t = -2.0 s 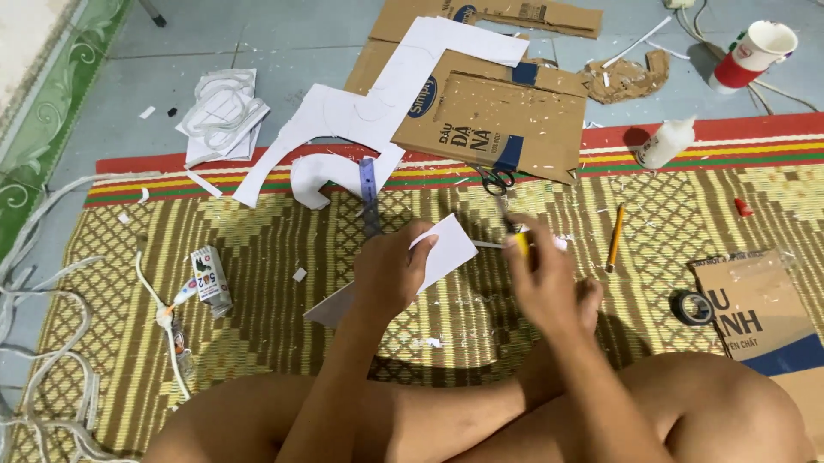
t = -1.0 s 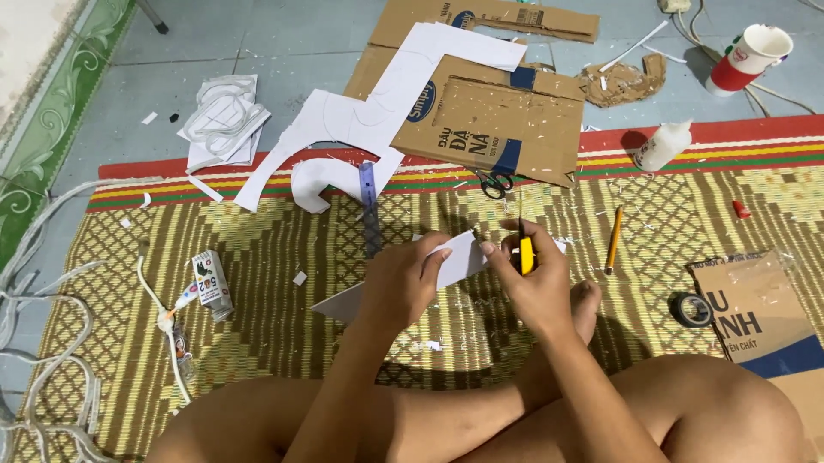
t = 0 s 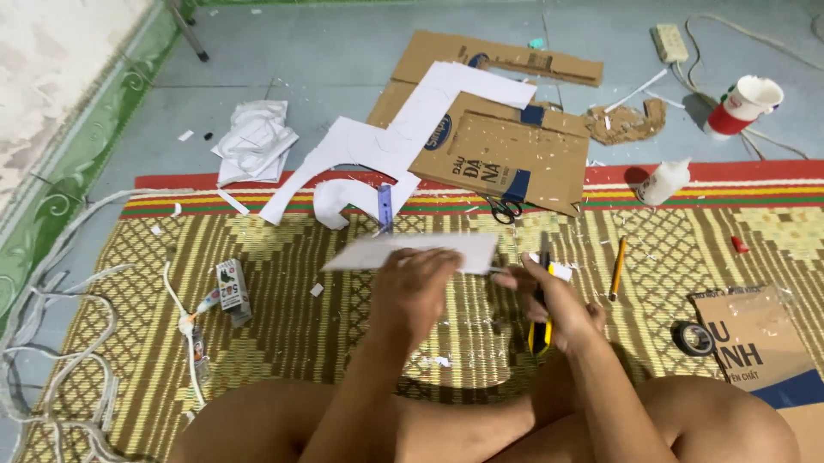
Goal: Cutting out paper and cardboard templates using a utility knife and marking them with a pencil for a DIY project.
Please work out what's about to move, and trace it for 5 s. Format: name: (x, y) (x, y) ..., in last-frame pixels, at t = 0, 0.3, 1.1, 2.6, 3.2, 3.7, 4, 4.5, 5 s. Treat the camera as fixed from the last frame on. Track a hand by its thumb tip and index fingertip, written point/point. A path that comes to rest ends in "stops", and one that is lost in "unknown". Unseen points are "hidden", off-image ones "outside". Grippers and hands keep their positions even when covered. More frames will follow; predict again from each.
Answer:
white rectangular sheet: (412, 251) (449, 232) (469, 248) (359, 191) (448, 189) (460, 198) (455, 208) (456, 190) (455, 196)
yellow utility knife: (542, 298) (550, 284) (568, 281) (538, 228) (610, 224) (622, 226) (611, 224) (583, 242) (558, 248)
left hand: (443, 273)/(459, 265) (458, 293)/(468, 278) (363, 283)/(370, 272) (427, 223)/(429, 200) (371, 215)/(354, 184) (378, 232)/(383, 211) (394, 237)/(388, 226) (379, 234)/(373, 215) (386, 224)/(377, 228)
right hand: (525, 252)/(508, 274) (532, 257)/(543, 285) (546, 255)/(554, 263) (493, 200)/(476, 214) (573, 209)/(564, 198) (584, 208)/(579, 203) (579, 200)/(574, 192) (550, 231)/(567, 246) (528, 221)/(538, 231)

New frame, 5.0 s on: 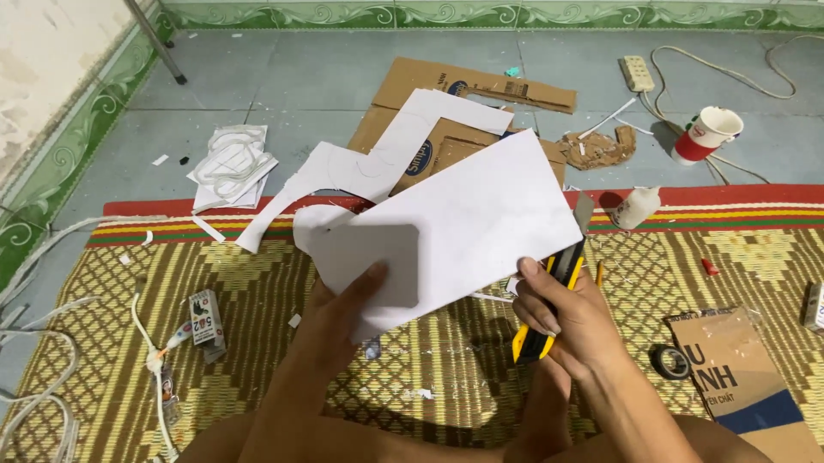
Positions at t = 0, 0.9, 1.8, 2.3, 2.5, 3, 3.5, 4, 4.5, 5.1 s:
white rectangular sheet: (451, 234) (313, 216) (251, 194) (260, 202) (276, 205) (353, 225) (409, 250) (378, 218) (385, 278) (464, 310)
yellow utility knife: (554, 286) (503, 309) (486, 301) (487, 279) (496, 276) (706, 284) (682, 303) stops
orange pencil: (599, 275) (599, 275) (599, 275) (599, 275) (599, 275) (599, 275) (566, 273) (536, 271) (507, 269) (512, 319)
thin tapered white strip: (489, 297) (489, 297) (489, 297) (489, 297) (489, 297) (489, 297) (489, 297) (489, 297) (489, 297) (467, 304)
left hand: (380, 264)/(369, 265) (287, 244)/(284, 242) (216, 253)/(222, 241) (223, 257)/(236, 254) (244, 253)/(254, 251) (317, 269)/(312, 251) (370, 289)/(376, 286) (386, 276)/(366, 262) (393, 320)/(364, 308) (445, 309)/(433, 288)
right hand: (525, 261)/(535, 270) (495, 304)/(501, 284) (491, 311)/(497, 300) (488, 281)/(477, 268) (501, 284)/(488, 264) (710, 325)/(707, 274) (606, 290)/(588, 266) (579, 273)/(566, 251) (502, 307)/(493, 292) (486, 324)/(487, 307)

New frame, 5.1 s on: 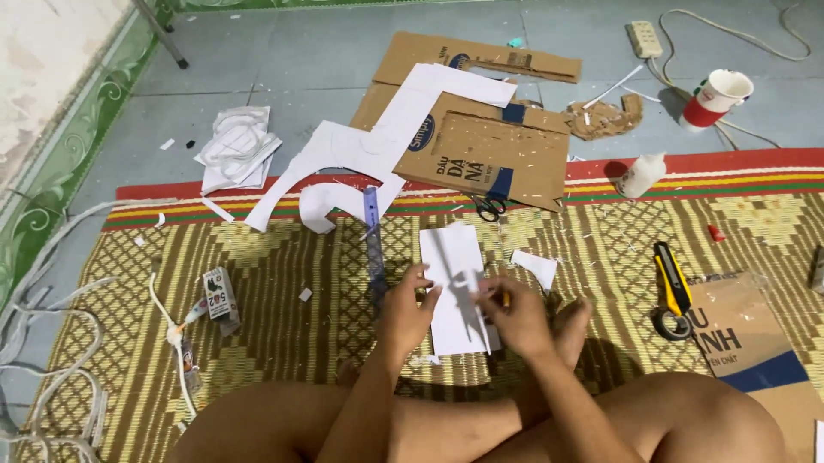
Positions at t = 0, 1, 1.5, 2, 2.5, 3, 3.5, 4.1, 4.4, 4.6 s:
yellow utility knife: (671, 279) (671, 279) (671, 279) (671, 279) (671, 271) (571, 208) (508, 248) (542, 221) (552, 218) (530, 236)
orange pencil: (505, 298) (625, 219) (657, 195) (583, 236) (519, 270) stops
thin tapered white strip: (457, 283) (480, 233) (513, 223) (443, 205) (419, 213) (452, 199) (477, 211) (452, 230) (440, 239) (448, 243)
left hand: (439, 290)/(427, 269) (430, 247)/(416, 230) (448, 247)/(447, 217) (413, 269)/(408, 249) (420, 279)/(424, 243) (429, 242)/(454, 249) (451, 252)/(463, 249) (438, 264)/(449, 238) (429, 251)/(452, 252) (440, 252)/(451, 266)
right hand: (480, 303)/(481, 287) (573, 251)/(579, 242) (598, 224)/(622, 205) (539, 283)/(524, 266) (683, 304)/(690, 304) (566, 240)/(582, 247) (521, 273)/(529, 249) (569, 263)/(576, 261) (554, 237)/(561, 247) (532, 260)/(535, 255)

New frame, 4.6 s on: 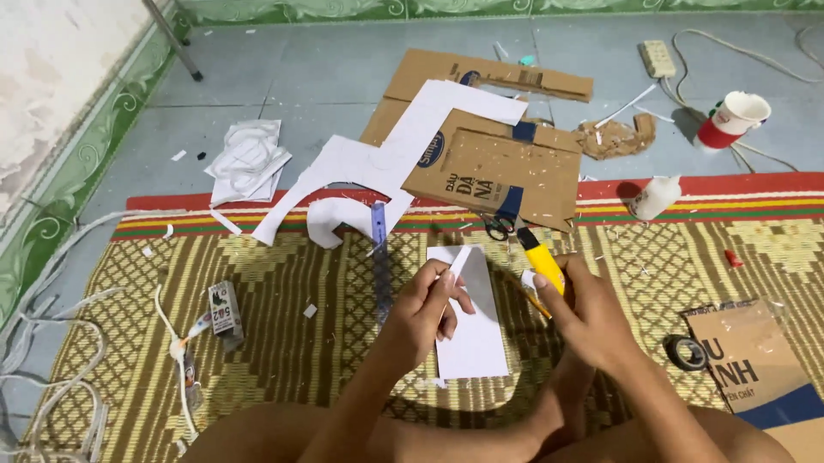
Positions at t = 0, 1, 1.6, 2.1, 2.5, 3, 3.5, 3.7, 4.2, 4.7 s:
yellow utility knife: (542, 264) (519, 297) (586, 235) (543, 272) (535, 256) (518, 273) (496, 298) (504, 300) (516, 291) (552, 266)
thin tapered white strip: (457, 266) (476, 283) (451, 298) (443, 276) (460, 270) (460, 267) (467, 259) (469, 256) (468, 280) (453, 271)
left hand: (449, 278)/(460, 291) (463, 282)/(479, 303) (438, 284)/(458, 315) (446, 281)/(476, 282) (451, 285)/(474, 295) (460, 283)/(471, 294) (453, 291)/(451, 286) (452, 287)/(453, 274) (448, 306)/(447, 309) (444, 296)/(456, 305)
right hand: (543, 285)/(545, 279) (513, 308)/(530, 308) (583, 236)/(591, 254) (523, 293)/(538, 264) (552, 263)/(540, 296) (523, 298)/(529, 273) (501, 313)/(511, 284) (505, 312)/(509, 284) (518, 304)/(525, 274) (552, 276)/(551, 267)

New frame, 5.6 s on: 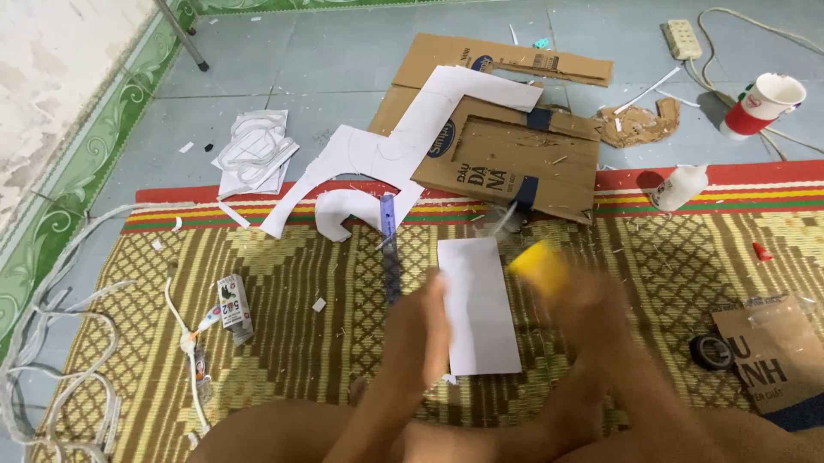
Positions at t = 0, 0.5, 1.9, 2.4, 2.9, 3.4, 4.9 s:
white rectangular sheet: (478, 306) (478, 306) (466, 298) (439, 283) (460, 301) (457, 300) (467, 297)
yellow utility knife: (536, 265) (576, 265) (590, 252) (623, 266) (624, 301) stops
orange pencil: (542, 296) (542, 296) (542, 296) (542, 296) hidden hidden (485, 336)
thin tapered white strip: (454, 274) (448, 278) (323, 139) stops
left hand: (437, 288)/(444, 309) (454, 291)/(476, 290) (462, 320)/(438, 304) (431, 297)/(406, 290) (462, 338)/(427, 306) (463, 338)/(436, 298) (452, 357)/(441, 316)
right hand: (553, 288)/(557, 280) (573, 274)/(587, 269) (577, 260)/(584, 263) (612, 292)/(644, 250) (544, 302)/(542, 285) (482, 345)/(484, 312) (466, 342)/(478, 330)

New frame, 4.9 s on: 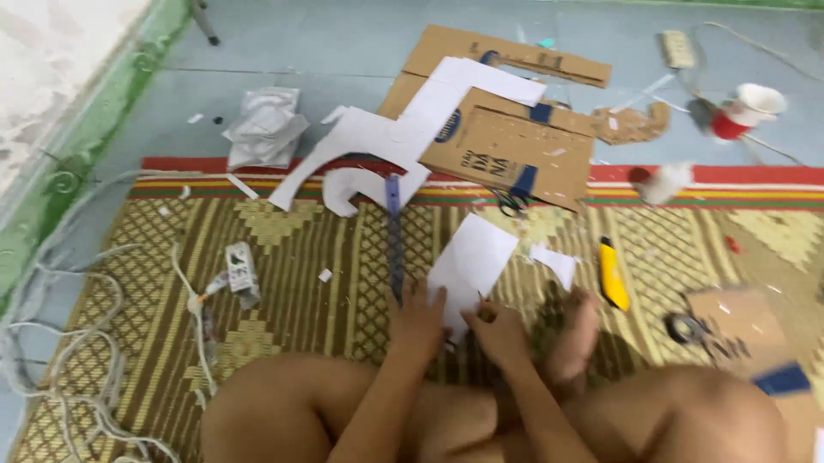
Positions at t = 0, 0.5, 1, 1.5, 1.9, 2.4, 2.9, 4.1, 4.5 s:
white rectangular sheet: (469, 271) (480, 285) (485, 286) (474, 275) (472, 263) (473, 263) (466, 257) stops
orange pencil: (484, 306) (573, 322) (516, 302) (519, 260) (540, 267) (525, 288) (530, 255) (464, 268) (453, 259)
left hand: (451, 329)/(441, 291) (422, 329)/(445, 286) (418, 321)/(448, 292) (433, 294)/(422, 254) (430, 285)/(428, 247) (426, 287)/(415, 247) (424, 282)/(408, 240) stops
right hand: (464, 316)/(475, 307) (577, 295)/(578, 301) (520, 294)/(515, 283) (530, 253)/(525, 235) (516, 236)/(505, 242) (508, 291)/(515, 264) (517, 228)/(496, 230) (440, 267)/(438, 257) (430, 262)/(428, 255)

